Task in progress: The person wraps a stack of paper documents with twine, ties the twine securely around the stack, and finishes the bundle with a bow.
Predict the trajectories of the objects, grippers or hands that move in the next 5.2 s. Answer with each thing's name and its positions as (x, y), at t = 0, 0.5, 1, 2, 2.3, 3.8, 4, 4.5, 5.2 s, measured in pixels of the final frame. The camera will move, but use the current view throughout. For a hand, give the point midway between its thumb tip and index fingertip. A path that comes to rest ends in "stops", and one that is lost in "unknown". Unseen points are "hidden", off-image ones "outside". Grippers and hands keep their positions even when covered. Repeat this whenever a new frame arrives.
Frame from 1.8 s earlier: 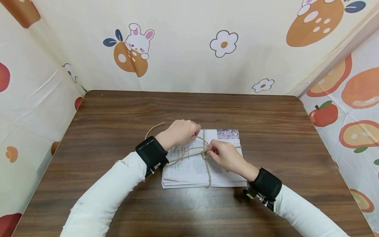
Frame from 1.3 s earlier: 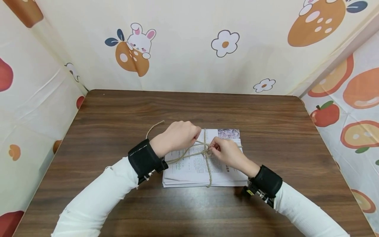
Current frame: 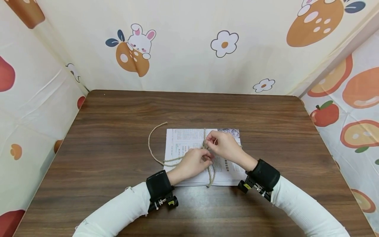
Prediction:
left hand: (212, 162) (207, 157) (200, 141) (203, 143) (202, 144) (196, 147) (199, 148) (201, 148) (202, 149)
right hand: (207, 144) (207, 145) (206, 146) (200, 158) (199, 157) (216, 155) (213, 154) stops

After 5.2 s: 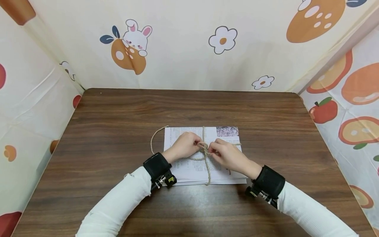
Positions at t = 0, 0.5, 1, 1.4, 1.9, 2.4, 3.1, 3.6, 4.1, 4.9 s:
left hand: (201, 148) (206, 149) (205, 148) (204, 149) (204, 151) (204, 149) (200, 147) (194, 146) (192, 143) (193, 142)
right hand: (211, 155) (213, 152) (212, 150) (211, 149) (212, 149) (211, 150) (215, 149) (217, 149) (219, 147) (219, 143)

